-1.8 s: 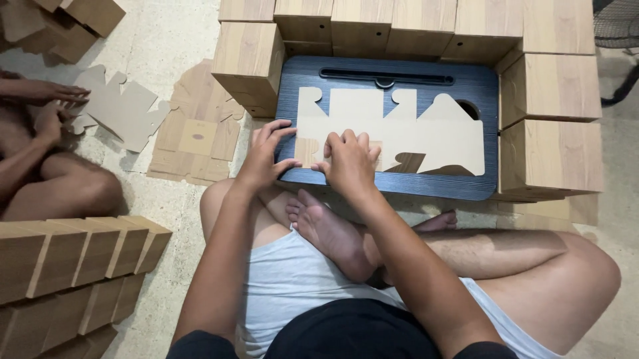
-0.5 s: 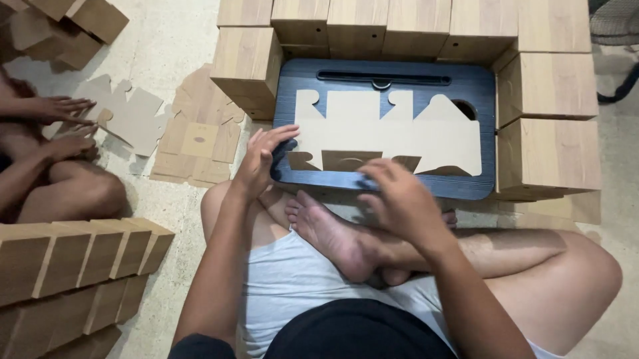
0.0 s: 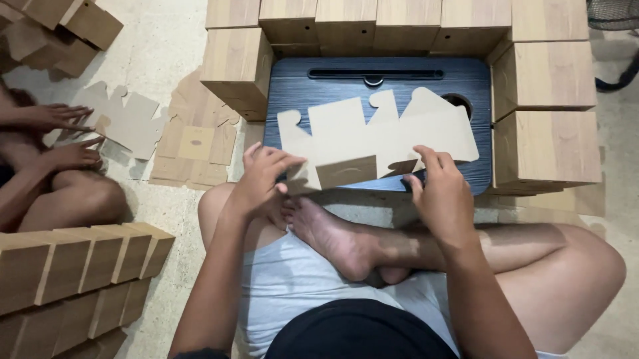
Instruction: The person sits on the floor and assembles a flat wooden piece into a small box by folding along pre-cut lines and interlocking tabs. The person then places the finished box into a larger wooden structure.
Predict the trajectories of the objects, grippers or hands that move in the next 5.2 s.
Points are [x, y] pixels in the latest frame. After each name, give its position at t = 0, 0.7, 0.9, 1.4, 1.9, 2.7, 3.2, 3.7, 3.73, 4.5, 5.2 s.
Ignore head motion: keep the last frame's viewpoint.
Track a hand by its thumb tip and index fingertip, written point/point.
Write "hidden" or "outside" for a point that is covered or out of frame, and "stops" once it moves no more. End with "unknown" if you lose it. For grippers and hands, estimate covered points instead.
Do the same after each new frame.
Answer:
wood-patterned cardboard box blank: [377, 140] [367, 146] [361, 151] [360, 153] [351, 146] stops
left hand: [288, 197]/[304, 161] [325, 185]/[336, 170] [342, 204]/[345, 180] [374, 206]/[372, 175] [397, 185]/[378, 144] [409, 201]/[410, 169] [417, 209]/[417, 175] [419, 202]/[418, 173] [418, 201]/[418, 173] [418, 194]/[414, 174] [352, 168]/[359, 147]
right hand: [410, 180]/[416, 149] [430, 168]/[417, 159] [432, 153]/[410, 138] [452, 151]/[445, 127] [417, 213]/[424, 164] [432, 186]/[428, 163] [420, 164]/[448, 130] [429, 169]/[449, 133] [431, 169]/[450, 134] [436, 169]/[454, 129] [436, 195]/[421, 173]

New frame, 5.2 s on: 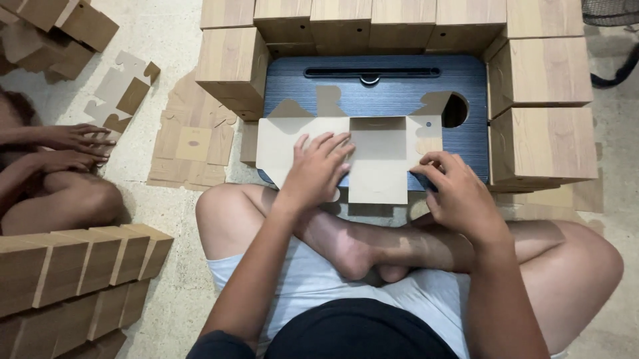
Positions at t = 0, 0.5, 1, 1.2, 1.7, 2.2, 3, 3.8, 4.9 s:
wood-patterned cardboard box blank: [349, 146] [355, 146] [355, 144] [356, 145] [356, 145] [356, 145] [356, 144] [355, 144] [377, 146]
left hand: [348, 167]/[355, 146] [343, 175]/[355, 153] [366, 166]/[349, 134] [365, 168]/[347, 134] [373, 170]/[347, 131] [365, 171]/[346, 131] [369, 173]/[346, 132] [322, 156]/[329, 138] [348, 172]/[337, 144]
right hand: [432, 193]/[417, 171] [407, 181]/[422, 172] [384, 174]/[424, 154] [394, 174]/[426, 152] [386, 172]/[424, 144] [397, 173]/[429, 147] [391, 174]/[426, 148] [384, 195]/[396, 192] [359, 172]/[383, 156]

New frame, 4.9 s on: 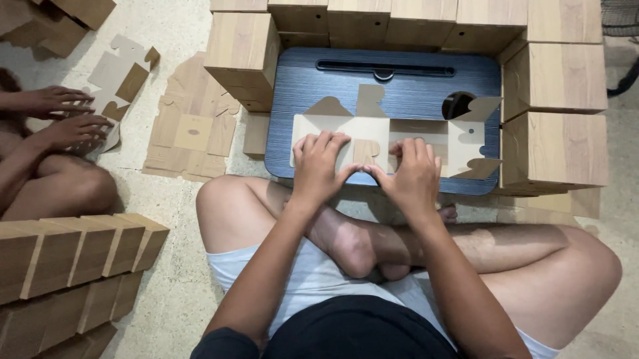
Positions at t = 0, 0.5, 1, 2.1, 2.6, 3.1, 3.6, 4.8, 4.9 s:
left hand: [358, 169]/[348, 140] [355, 172]/[346, 139] [354, 171]/[346, 140] [308, 157]/[316, 149] [313, 162]/[313, 141] [310, 164]/[310, 139] [315, 167]/[311, 139] [316, 166]/[311, 145] [314, 166]/[310, 144]
right hand: [368, 169]/[395, 154] [378, 171]/[394, 151] [381, 171]/[395, 153] [339, 192]/[349, 166] [332, 165]/[352, 162] [334, 167]/[349, 161] [332, 170]/[351, 156] [335, 167]/[350, 154] [338, 167]/[352, 154]

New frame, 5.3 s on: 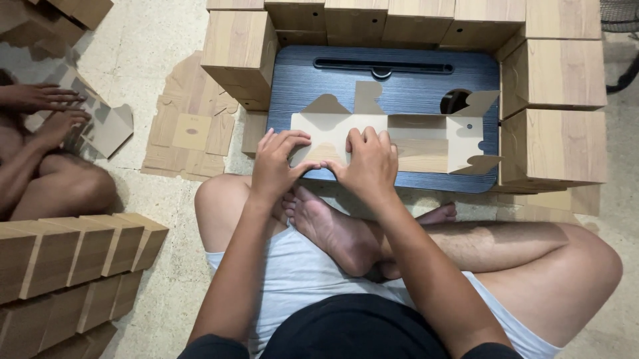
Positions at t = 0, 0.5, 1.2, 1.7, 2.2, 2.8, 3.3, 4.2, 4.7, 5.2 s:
wood-patterned cardboard box blank: [387, 141] [388, 143] [379, 146] [381, 146] [383, 145] [379, 144] stops
left hand: [320, 166]/[310, 144] [306, 165]/[306, 146] [289, 151]/[300, 148] [392, 175]/[399, 139] [394, 167]/[405, 159] [401, 173]/[409, 171] stops
right hand: [329, 165]/[350, 152] [339, 166]/[351, 153] [428, 197]/[435, 175] [472, 184]/[472, 156] [472, 177]/[469, 177] [450, 176]/[453, 177] [450, 177]/[455, 180] [436, 172]/[437, 170] [436, 169]/[431, 173] [430, 167]/[427, 173]

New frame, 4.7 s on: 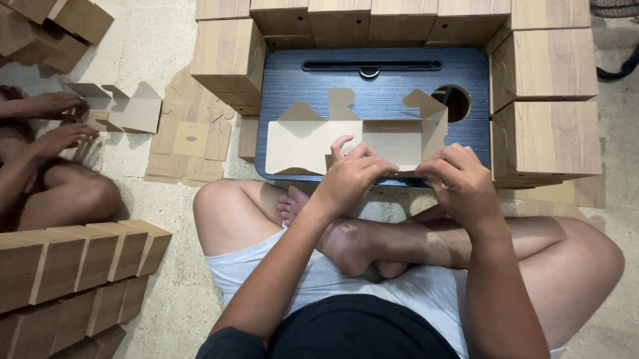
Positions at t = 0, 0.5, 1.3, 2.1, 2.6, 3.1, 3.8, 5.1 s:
left hand: [388, 172]/[396, 169] [386, 172]/[396, 169] [382, 174]/[387, 170] [328, 171]/[331, 167] [356, 165]/[357, 165] [370, 163]/[369, 167] [380, 168]/[382, 168] [367, 165]/[367, 165]
right hand: [424, 166]/[418, 171] [418, 165]/[415, 172] [416, 170]/[415, 177] [412, 168]/[410, 169] [418, 165]/[412, 170] [419, 166]/[413, 170] [416, 165]/[413, 170] [409, 168]/[408, 171]

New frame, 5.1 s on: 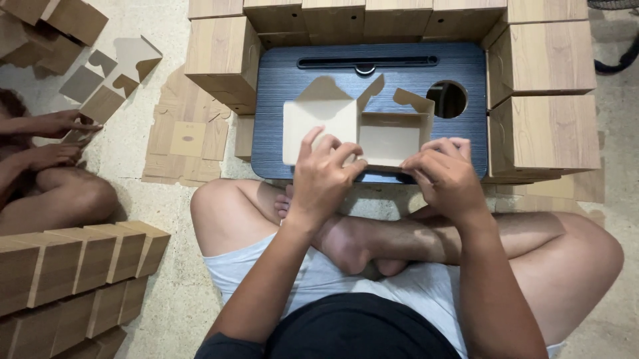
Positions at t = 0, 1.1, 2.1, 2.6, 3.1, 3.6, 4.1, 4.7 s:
wood-patterned cardboard box blank: [361, 132] [375, 126] [403, 132] [411, 127] stops
left hand: [364, 163]/[364, 163] [321, 132]/[334, 112] [360, 174]/[362, 153] [353, 163]/[362, 157] [355, 167]/[369, 158] stops
right hand: [406, 166]/[405, 168] [405, 171]/[388, 175] [395, 165]/[394, 166] [406, 161]/[406, 163] [408, 155]/[412, 159] [403, 155]/[405, 162] [401, 153]/[399, 165] [393, 150]/[395, 162]

